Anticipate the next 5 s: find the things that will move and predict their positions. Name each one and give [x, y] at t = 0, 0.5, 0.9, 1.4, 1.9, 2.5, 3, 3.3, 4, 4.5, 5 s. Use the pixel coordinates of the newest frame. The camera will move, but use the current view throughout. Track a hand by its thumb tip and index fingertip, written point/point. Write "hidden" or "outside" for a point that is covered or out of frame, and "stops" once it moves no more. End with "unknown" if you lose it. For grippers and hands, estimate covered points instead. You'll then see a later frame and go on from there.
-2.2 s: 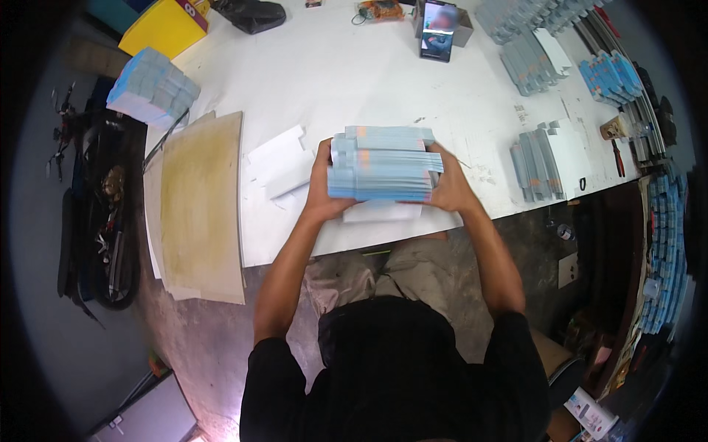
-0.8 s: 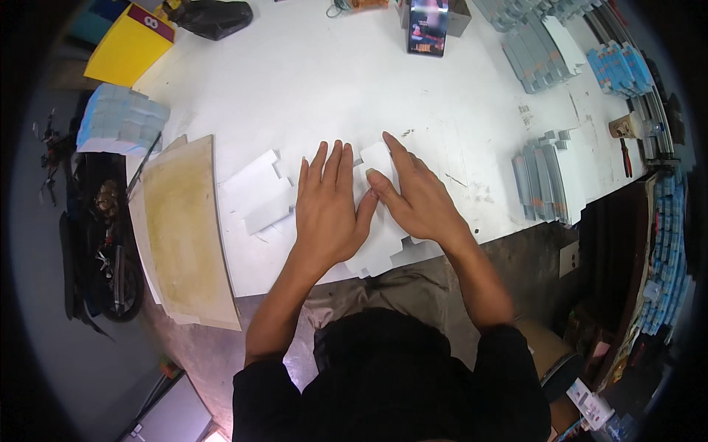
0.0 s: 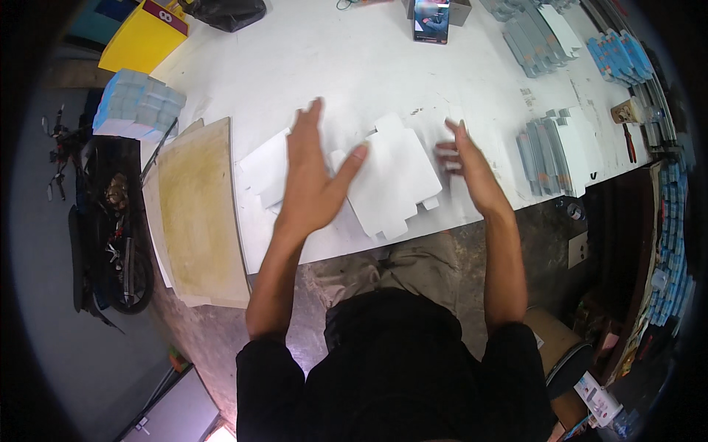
stack of blue and white flat carton blanks: [387, 177] [377, 181] [373, 184] [378, 186] [385, 185] [385, 188] [383, 183] [383, 192] [383, 189] stops
left hand: [363, 155]/[315, 113] [357, 194]/[330, 178] [359, 202]/[328, 174] [373, 207]/[321, 125] [376, 210]/[331, 135] [385, 238]/[323, 151] [300, 187]/[320, 140] [303, 205]/[320, 141] [323, 221]/[318, 153] [325, 212]/[316, 154] [371, 215]/[320, 153]
right hand: [452, 127]/[439, 124] [403, 169]/[411, 160] [381, 200]/[405, 165] [422, 204]/[386, 157] [409, 205]/[423, 128] [406, 208]/[425, 141] [409, 204]/[427, 139] [411, 211]/[434, 138] [400, 205]/[433, 139] [404, 202]/[434, 137] [408, 194]/[432, 141]

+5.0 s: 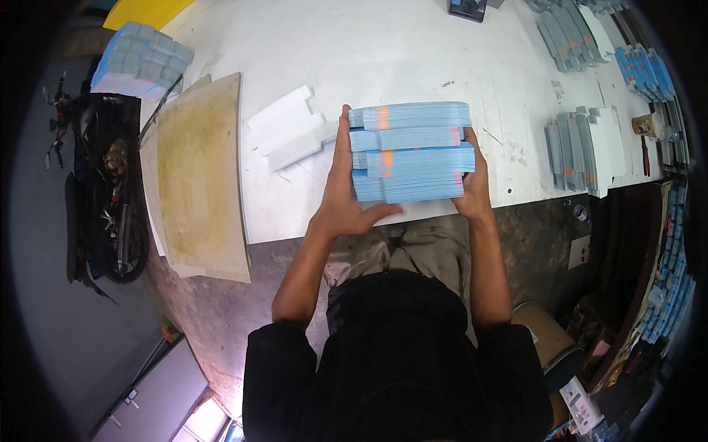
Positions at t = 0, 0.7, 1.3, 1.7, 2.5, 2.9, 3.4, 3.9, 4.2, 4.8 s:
stack of blue and white flat carton blanks: [410, 152] [411, 151] [408, 154] [412, 155] [450, 146] [455, 148] [436, 146] [452, 133] [472, 133] [624, 41]
left hand: [394, 185]/[343, 111] [383, 176]/[345, 119] [393, 182]/[363, 111] [389, 180]/[363, 112] [375, 93]/[380, 103] [434, 157]/[420, 140] [430, 142]/[431, 137] [439, 136]/[437, 137] [466, 128]/[456, 129] unknown
right hand: [433, 167]/[460, 115] [437, 170]/[463, 117] [441, 178]/[443, 110] [446, 176]/[441, 115] [475, 182]/[451, 159] [461, 186]/[453, 167] [528, 178]/[501, 159] [511, 125]/[483, 117] [531, 138]/[519, 125] unknown

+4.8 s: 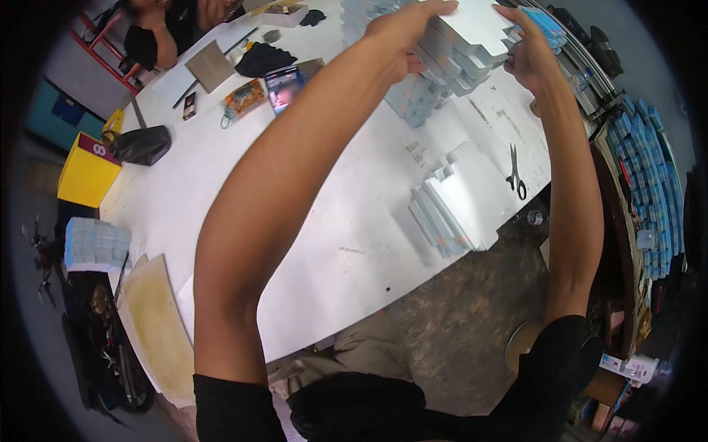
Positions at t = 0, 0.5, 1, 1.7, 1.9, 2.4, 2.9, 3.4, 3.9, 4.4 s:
stack of blue and white flat carton blanks: [465, 39] [444, 39] [437, 41] [434, 45] [435, 44] [437, 44] [437, 44] [441, 48] [435, 45] [435, 45]
left hand: [449, 7]/[411, 29] [436, 13]/[425, 23] [423, 18]/[400, 30] [399, 54]/[392, 59] [408, 65]/[386, 52] [413, 72]/[383, 50] [387, 47]/[383, 56] [400, 55]/[388, 52] [388, 107]/[365, 107] [442, 201]/[407, 202]
right hand: [508, 12]/[490, 25] [475, 15]/[470, 25] [462, 17]/[461, 32] [465, 22]/[461, 36] [466, 22]/[461, 37] [472, 20]/[461, 35] [502, 31]/[457, 47] [489, 28]/[444, 48] [504, 84]/[478, 104] [477, 195]/[464, 192]

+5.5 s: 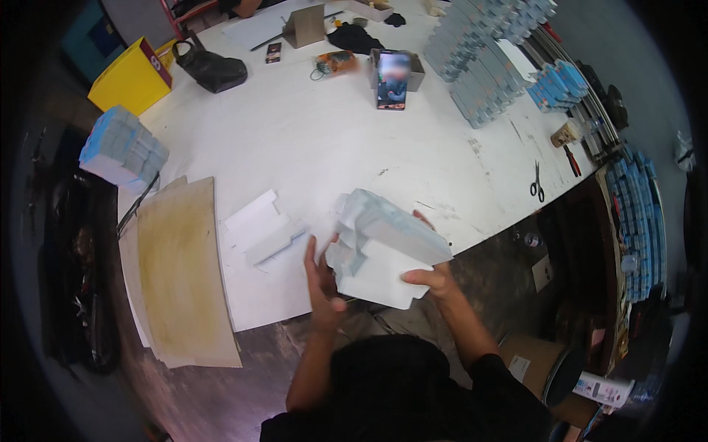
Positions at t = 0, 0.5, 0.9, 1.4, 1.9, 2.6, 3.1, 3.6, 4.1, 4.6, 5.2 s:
stack of blue and white flat carton blanks: [387, 248] [368, 231] [363, 232] [368, 224] [361, 221] [358, 224] [367, 219] [368, 223] [366, 227] [370, 236] [372, 238]
left hand: [354, 305]/[314, 238] [358, 265]/[306, 190] [362, 262]/[305, 190] [368, 256]/[310, 193] [358, 247]/[309, 195] [351, 260]/[336, 216] [361, 250]/[313, 193] [359, 248]/[307, 184] [352, 252]/[322, 190] [353, 239]/[320, 202] [363, 262]/[314, 198]
right hand: [399, 280]/[414, 215] [395, 252]/[398, 167] [389, 247]/[382, 177] [387, 243]/[394, 174] [399, 243]/[391, 182] [394, 241]/[393, 181] [383, 237]/[392, 183] [387, 238]/[395, 175] [395, 240]/[382, 185] [398, 242]/[386, 197] [391, 253]/[396, 191]

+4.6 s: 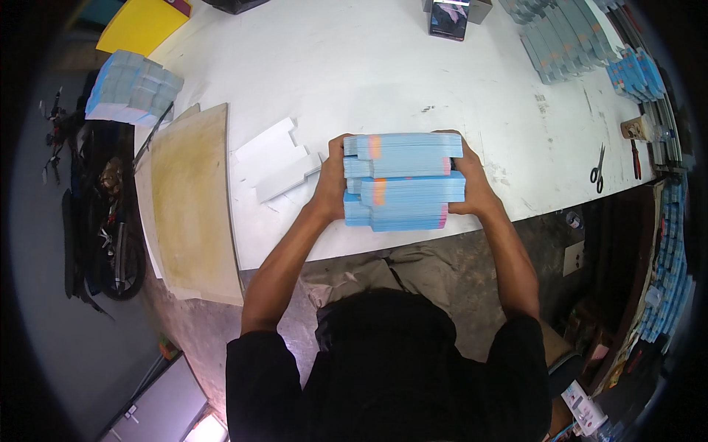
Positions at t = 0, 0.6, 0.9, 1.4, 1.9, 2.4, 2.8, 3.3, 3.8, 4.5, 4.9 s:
stack of blue and white flat carton blanks: [403, 181] [404, 185] [407, 165] [392, 183] [383, 182] [384, 195] [380, 182] [386, 178] [379, 171] [393, 166] [403, 180]
left hand: [382, 183]/[350, 133] [390, 211]/[341, 130] [391, 189]/[370, 124] [372, 179]/[370, 141] [378, 170]/[371, 122] [386, 179]/[381, 140] [384, 164]/[374, 115] [325, 184]/[322, 169] [348, 186]/[344, 176] [375, 210]/[332, 109] [380, 206]/[366, 143]
right hand: [434, 195]/[429, 140] [423, 207]/[442, 135] [415, 200]/[427, 159] [437, 269]/[434, 243] [382, 151]/[421, 110] [396, 172]/[417, 128] [392, 153]/[415, 118] [445, 163]/[431, 171] [400, 190]/[415, 169] [421, 207]/[417, 144] [415, 218]/[455, 127]

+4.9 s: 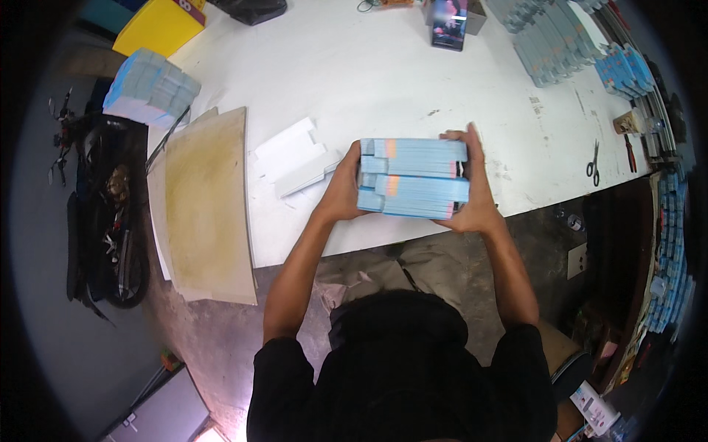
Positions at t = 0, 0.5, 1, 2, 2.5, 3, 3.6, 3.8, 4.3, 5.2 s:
stack of blue and white flat carton blanks: [413, 178] [413, 182] [409, 191] [406, 186] [409, 181] [399, 179] [386, 178] [390, 179] [414, 172] [417, 155]
left hand: [392, 203]/[377, 145] [403, 219]/[371, 154] [401, 223]/[370, 167] [399, 199]/[338, 138] [404, 206]/[343, 137] [386, 205]/[354, 157] [382, 212]/[344, 160] [384, 212]/[354, 160] [401, 200]/[345, 136] [403, 196]/[352, 120]
right hand: [425, 211]/[459, 125] [422, 209]/[446, 147] [420, 211]/[445, 153] [419, 205]/[442, 132] [420, 204]/[448, 130] [433, 196]/[453, 134] [422, 194]/[446, 132] [423, 193]/[447, 134] [428, 190]/[448, 132] [431, 192]/[433, 122]

